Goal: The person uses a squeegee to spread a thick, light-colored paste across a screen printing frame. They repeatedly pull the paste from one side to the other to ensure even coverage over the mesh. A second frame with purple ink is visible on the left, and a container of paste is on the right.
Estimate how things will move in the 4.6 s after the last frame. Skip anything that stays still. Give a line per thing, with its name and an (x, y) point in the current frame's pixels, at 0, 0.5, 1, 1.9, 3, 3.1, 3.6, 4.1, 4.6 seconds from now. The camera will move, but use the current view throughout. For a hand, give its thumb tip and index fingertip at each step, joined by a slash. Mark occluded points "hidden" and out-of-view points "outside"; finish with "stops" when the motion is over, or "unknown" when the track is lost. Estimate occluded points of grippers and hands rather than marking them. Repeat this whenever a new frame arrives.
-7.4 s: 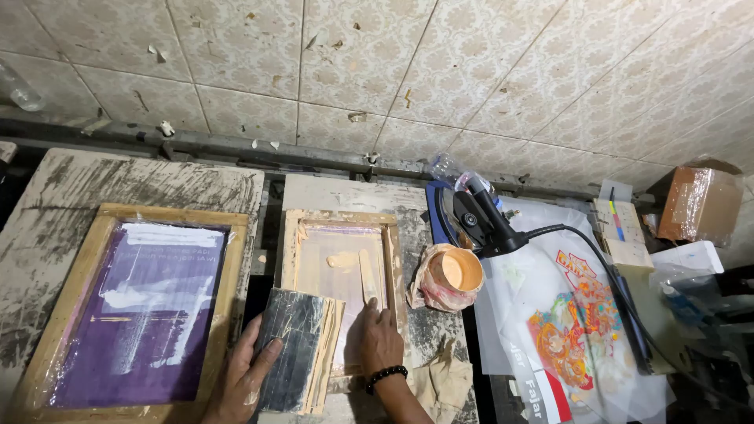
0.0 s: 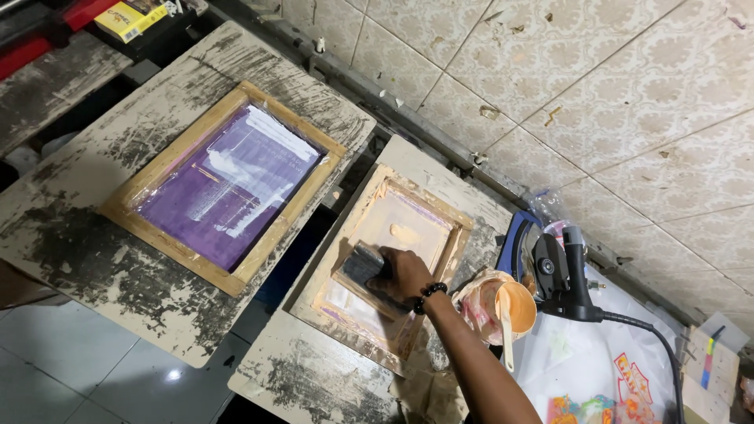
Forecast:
black squeegee: (368, 273) (397, 234) (434, 256) (398, 223) (372, 263) (387, 245) (373, 258) (383, 260) (372, 261)
right hand: (373, 287)/(377, 268) (399, 239)/(410, 224) (430, 254)/(445, 247) (400, 226)/(405, 229) (380, 261)/(375, 246) (400, 247)/(387, 233) (385, 256)/(382, 249) (390, 261)/(381, 242) (376, 260)/(372, 242)

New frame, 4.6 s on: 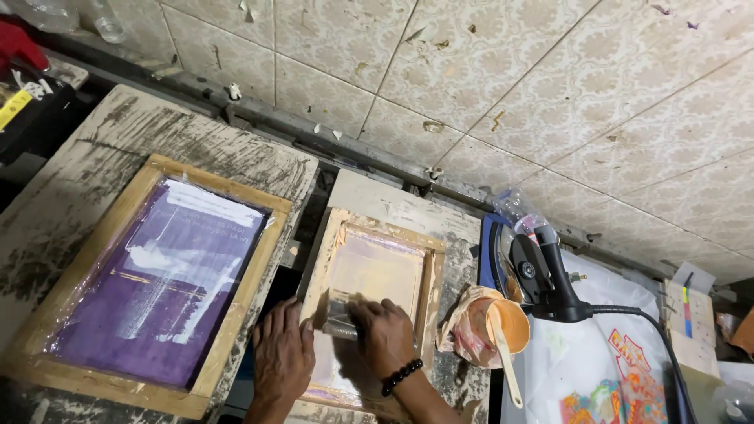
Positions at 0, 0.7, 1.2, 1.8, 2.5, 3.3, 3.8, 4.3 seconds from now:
black squeegee: (353, 319) (375, 268) (372, 285) (374, 260) (356, 326) (357, 330) (422, 323) (462, 319)
left hand: (306, 322)/(302, 302) (307, 320)/(303, 305) (307, 319)/(304, 304) (306, 320)/(303, 306) (303, 318)/(303, 302) (310, 335)/(304, 308) outside/(319, 403) (312, 421)/(322, 396)
right hand: (358, 317)/(349, 299) (380, 267)/(369, 259) (381, 281)/(370, 278) (386, 260)/(377, 254) (359, 317)/(352, 303) (366, 332)/(362, 326) (418, 318)/(426, 305) (460, 315)/(473, 306)

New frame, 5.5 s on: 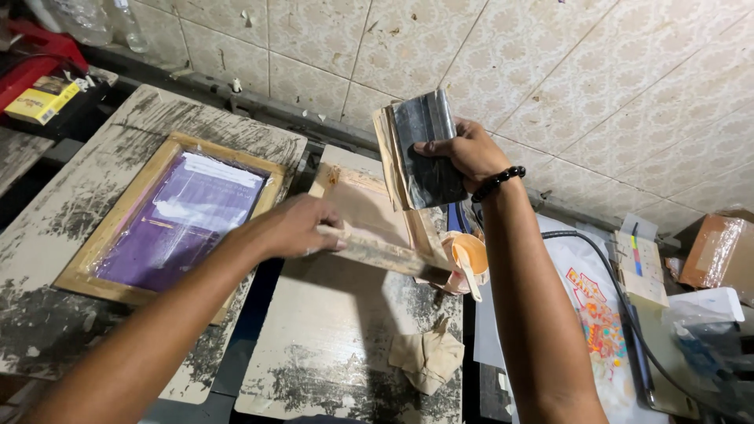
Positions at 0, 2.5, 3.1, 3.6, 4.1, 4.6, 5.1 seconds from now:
black squeegee: (421, 151) (360, 213) (354, 221) (356, 203) (359, 242) (360, 231) (345, 274)
small wooden screen frame with peach paste: (379, 224) (354, 259) stops
right hand: (408, 152)/(417, 140) (362, 228)/(359, 214) (356, 229)/(352, 221) (365, 211)/(363, 209) (357, 232)/(356, 227) (365, 230)/(356, 222) (354, 266)/(349, 261)

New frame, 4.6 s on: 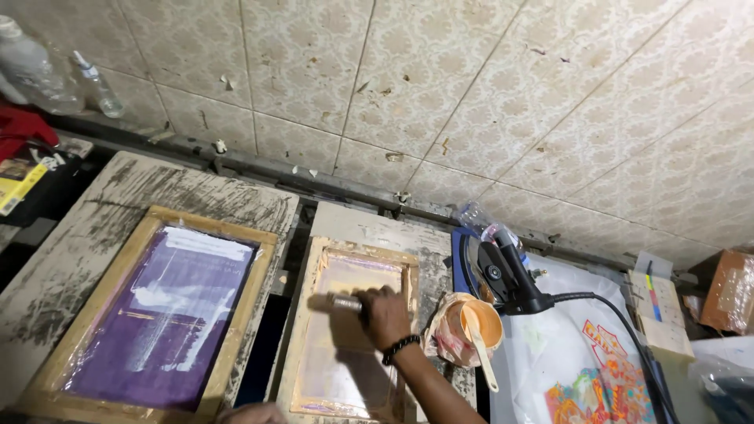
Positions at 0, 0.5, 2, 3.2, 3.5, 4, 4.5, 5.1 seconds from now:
black squeegee: (357, 305) (342, 358) (349, 311) (356, 313) (343, 339) (357, 279) (353, 307) (361, 277)
left hand: (301, 401)/(292, 410) (290, 355)/(295, 344) (284, 350)/(289, 333) stops
right hand: (362, 304)/(352, 295) (352, 348)/(346, 342) (344, 327)/(344, 301) (365, 316)/(351, 302) (347, 342)/(342, 321) (364, 280)/(352, 274) (359, 306)/(346, 295) (367, 277)/(355, 273)

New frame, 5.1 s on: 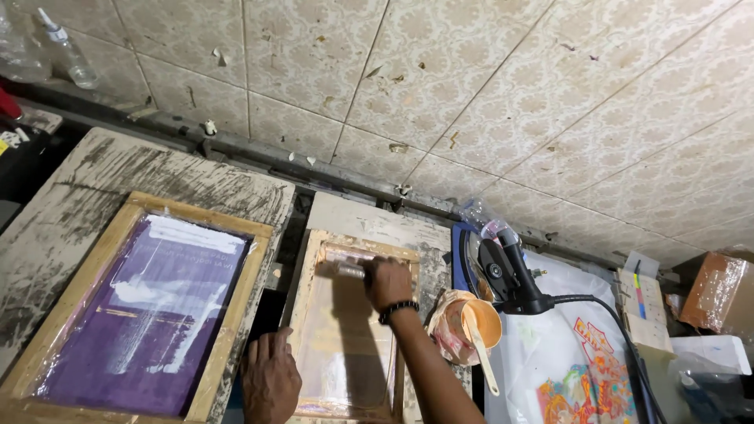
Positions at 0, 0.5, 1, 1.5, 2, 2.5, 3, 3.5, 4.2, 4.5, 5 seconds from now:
black squeegee: (363, 272) (353, 320) (352, 292) (348, 342) (344, 346) (343, 334) (343, 318) (351, 274) (348, 324) (361, 285) (354, 334)
right hand: (369, 272)/(357, 268) (359, 315)/(351, 314) (364, 289)/(349, 283) (353, 333)/(344, 330) (355, 341)/(340, 326) (353, 328)/(341, 320) (357, 331)/(342, 306) (358, 272)/(356, 276) (354, 337)/(349, 310) (366, 280)/(364, 285) (361, 326)/(356, 326)

